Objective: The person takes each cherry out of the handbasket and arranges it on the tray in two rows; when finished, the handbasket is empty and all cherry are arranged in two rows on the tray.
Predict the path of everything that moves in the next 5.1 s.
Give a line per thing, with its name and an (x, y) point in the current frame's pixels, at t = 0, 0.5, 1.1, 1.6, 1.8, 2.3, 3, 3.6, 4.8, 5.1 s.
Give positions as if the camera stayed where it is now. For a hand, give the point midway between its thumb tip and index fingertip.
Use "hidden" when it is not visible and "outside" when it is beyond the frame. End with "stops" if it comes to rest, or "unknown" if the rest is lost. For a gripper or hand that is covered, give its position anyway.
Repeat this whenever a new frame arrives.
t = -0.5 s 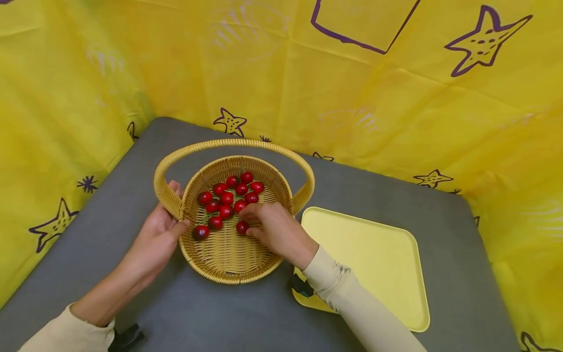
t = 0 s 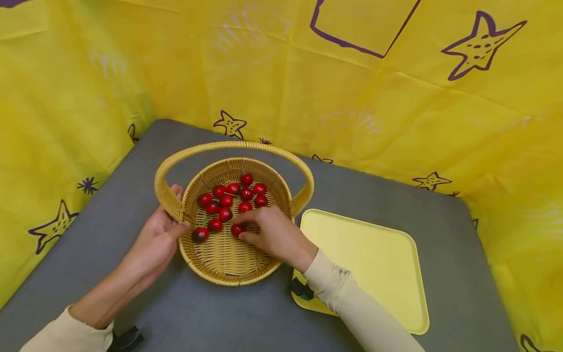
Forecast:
red cherry: (237, 230) (278, 256) (324, 226) (316, 226) stops
dark red cherry: (201, 235) (201, 235) (201, 235) (201, 235) (201, 235) (201, 235) (201, 235) (201, 235) (205, 236) (236, 245)
right hand: (231, 232) (276, 256) (322, 230) (313, 229) (311, 230) (312, 228) (277, 233) (201, 234) (198, 238) (234, 247)

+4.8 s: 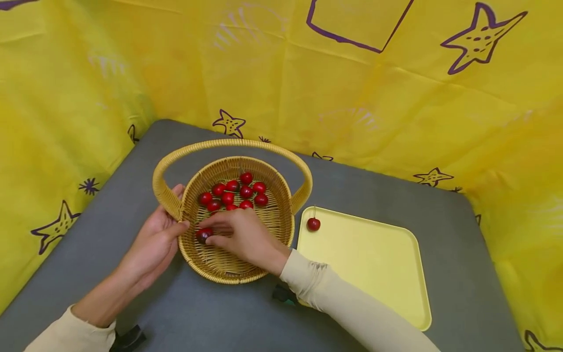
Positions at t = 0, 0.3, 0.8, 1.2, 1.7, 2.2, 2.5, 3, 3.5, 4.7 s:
dark red cherry: (204, 235) (233, 243) (332, 227) (335, 227) (329, 228) stops
red cherry: (231, 207) (231, 207) (231, 207) (231, 207) (231, 207) (231, 207) (231, 207) (231, 207) (231, 207) (273, 233)
right hand: (197, 237) (232, 246) (333, 231) (335, 229) (328, 228) (334, 225) (329, 219) (243, 219) (226, 215) (267, 235)

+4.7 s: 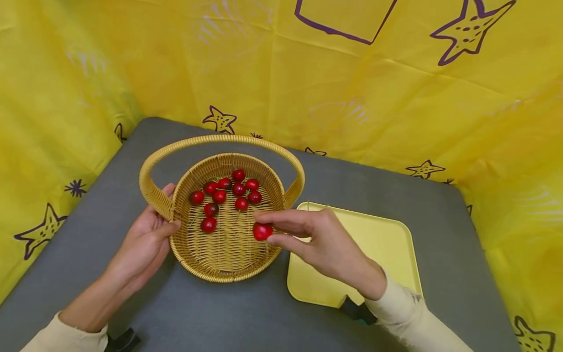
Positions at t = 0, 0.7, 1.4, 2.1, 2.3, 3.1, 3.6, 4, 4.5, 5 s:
red cherry: (262, 231) (344, 217) (338, 218) stops
left hand: (169, 203) (169, 203) (169, 204) (169, 204) (169, 204) (170, 204) (174, 208) (176, 211) stops
right hand: (259, 232) (342, 220) (335, 221) (335, 219) (337, 212) (243, 218) (202, 222) (203, 224) (199, 229) (204, 226)

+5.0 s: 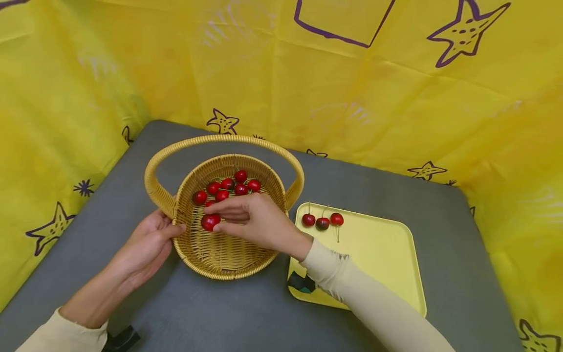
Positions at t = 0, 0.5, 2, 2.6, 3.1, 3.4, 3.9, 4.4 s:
red cherry: (210, 222) (327, 209) (352, 223) stops
right hand: (206, 223) (329, 212) (352, 223) (358, 216) (305, 213) (248, 208) (234, 202) (236, 200)

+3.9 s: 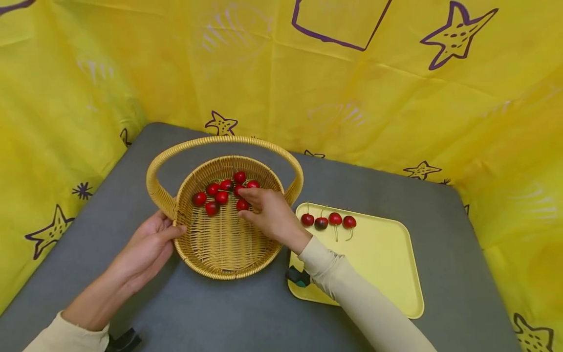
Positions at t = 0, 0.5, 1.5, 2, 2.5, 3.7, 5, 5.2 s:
red cherry: (242, 205) (241, 205) (231, 207) (308, 219) (369, 219) (363, 224) hidden hidden
right hand: (234, 202) (235, 201) (226, 208) (307, 220) (369, 219) (362, 226) (346, 216) (325, 217)

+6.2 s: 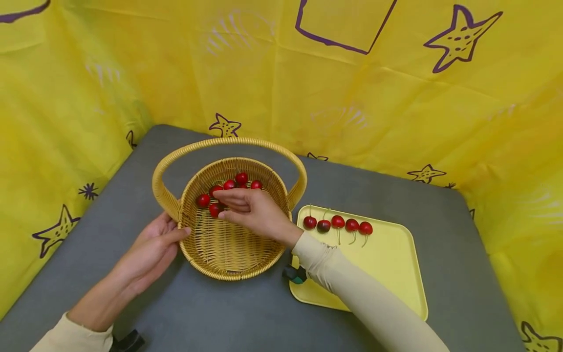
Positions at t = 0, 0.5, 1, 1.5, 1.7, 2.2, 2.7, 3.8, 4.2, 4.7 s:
red cherry: (215, 209) (215, 209) (214, 223) (221, 219) (248, 226) (360, 230) (388, 231) (381, 232) (380, 232) hidden
right hand: (211, 206) (209, 212) (204, 223) (214, 219) (244, 227) (363, 232) (389, 232) (378, 231) (382, 225) (364, 219)

